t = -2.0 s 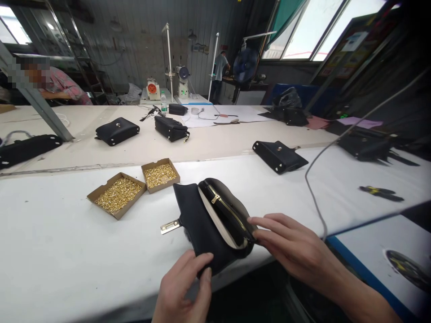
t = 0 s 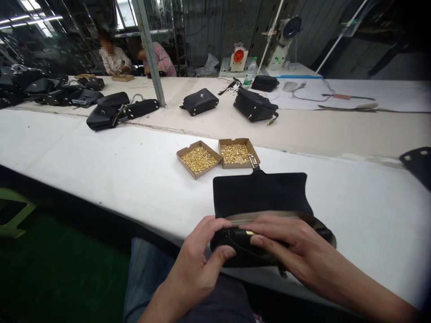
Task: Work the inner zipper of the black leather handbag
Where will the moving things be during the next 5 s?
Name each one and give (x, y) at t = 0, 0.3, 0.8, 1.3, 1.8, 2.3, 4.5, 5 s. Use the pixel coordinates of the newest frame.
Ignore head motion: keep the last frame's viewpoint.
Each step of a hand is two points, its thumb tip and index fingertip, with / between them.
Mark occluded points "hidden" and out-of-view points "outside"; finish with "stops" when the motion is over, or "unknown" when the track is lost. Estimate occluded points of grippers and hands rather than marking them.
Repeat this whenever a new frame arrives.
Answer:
black leather handbag with inner zipper: (266, 220) (269, 224) (263, 226) (274, 242) (273, 243) (281, 236) hidden hidden
left hand: (228, 247)/(233, 228) (224, 253)/(229, 223) (237, 287)/(225, 226) (227, 269)/(219, 219) (221, 268)/(207, 230) (224, 264)/(224, 229) unknown
right hand: (255, 241)/(239, 228) (251, 242)/(234, 229) (236, 252)/(224, 250) (231, 254)/(220, 257) (231, 252)/(222, 253) (233, 247)/(224, 248) unknown

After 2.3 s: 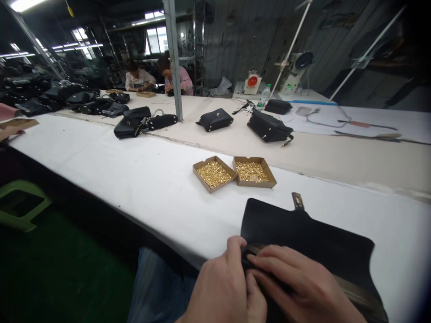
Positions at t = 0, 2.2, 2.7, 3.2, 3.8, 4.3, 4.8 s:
black leather handbag with inner zipper: (310, 260) hidden hidden (261, 232) (246, 226) (253, 231) (246, 232)

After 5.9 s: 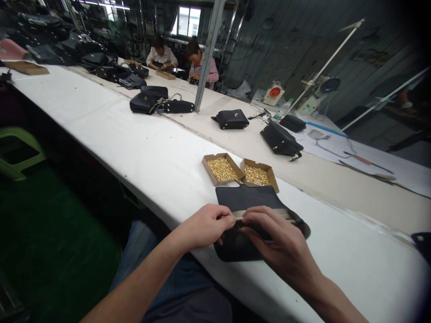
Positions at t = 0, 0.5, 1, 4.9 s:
black leather handbag with inner zipper: (256, 222) (258, 222) (258, 223) (269, 221)
left hand: (238, 219)/(232, 230) (238, 220)/(237, 231) (229, 232)/(242, 226) (234, 230)/(242, 231)
right hand: (248, 225)/(246, 226) (254, 228)/(236, 228) (261, 228)/(236, 226) (273, 248)/(266, 257)

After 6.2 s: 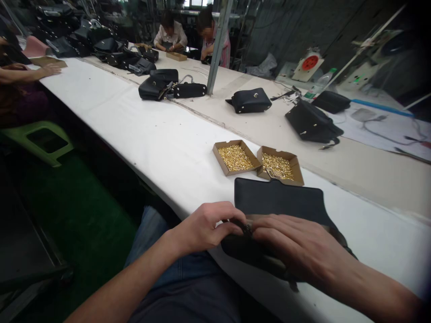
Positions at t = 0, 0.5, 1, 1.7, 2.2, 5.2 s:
black leather handbag with inner zipper: (283, 228) (292, 233) (293, 233) (301, 232) (302, 231) (261, 233)
left hand: (241, 229)/(248, 228) (244, 231)/(245, 226) (251, 235)/(251, 230) (248, 226)/(250, 228) (248, 225)/(247, 226) (245, 235)/(249, 233)
right hand: (269, 241)/(255, 242) (288, 254)/(272, 250) (293, 269)/(283, 262) (298, 269)/(284, 275) (285, 251)/(270, 256) unknown

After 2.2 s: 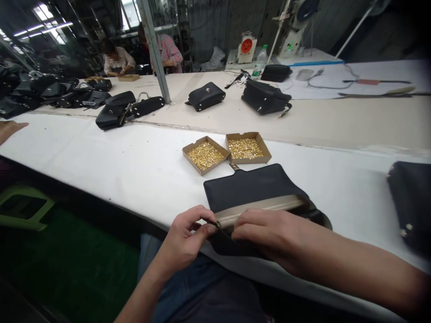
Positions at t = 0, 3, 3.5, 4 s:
black leather handbag with inner zipper: (259, 212) (226, 229) (221, 232) (218, 230)
left hand: (214, 225)/(216, 226) (215, 236)/(219, 232) (217, 254)/(220, 228) (217, 255)/(217, 229)

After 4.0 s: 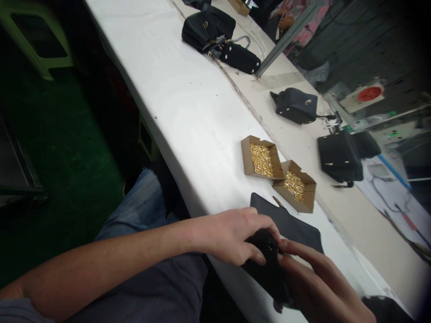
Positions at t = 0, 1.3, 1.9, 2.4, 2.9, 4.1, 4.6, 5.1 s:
black leather handbag with inner zipper: (284, 249) (336, 275) (324, 273) (332, 277) (326, 276) (315, 271) (311, 268) (302, 268)
left hand: (267, 266)/(280, 245) (290, 271)/(305, 274) (280, 239)/(284, 238) (294, 259)/(295, 250) (283, 246)/(287, 241) (277, 241)/(285, 237) (285, 242)/(290, 249) (272, 247)/(286, 243)

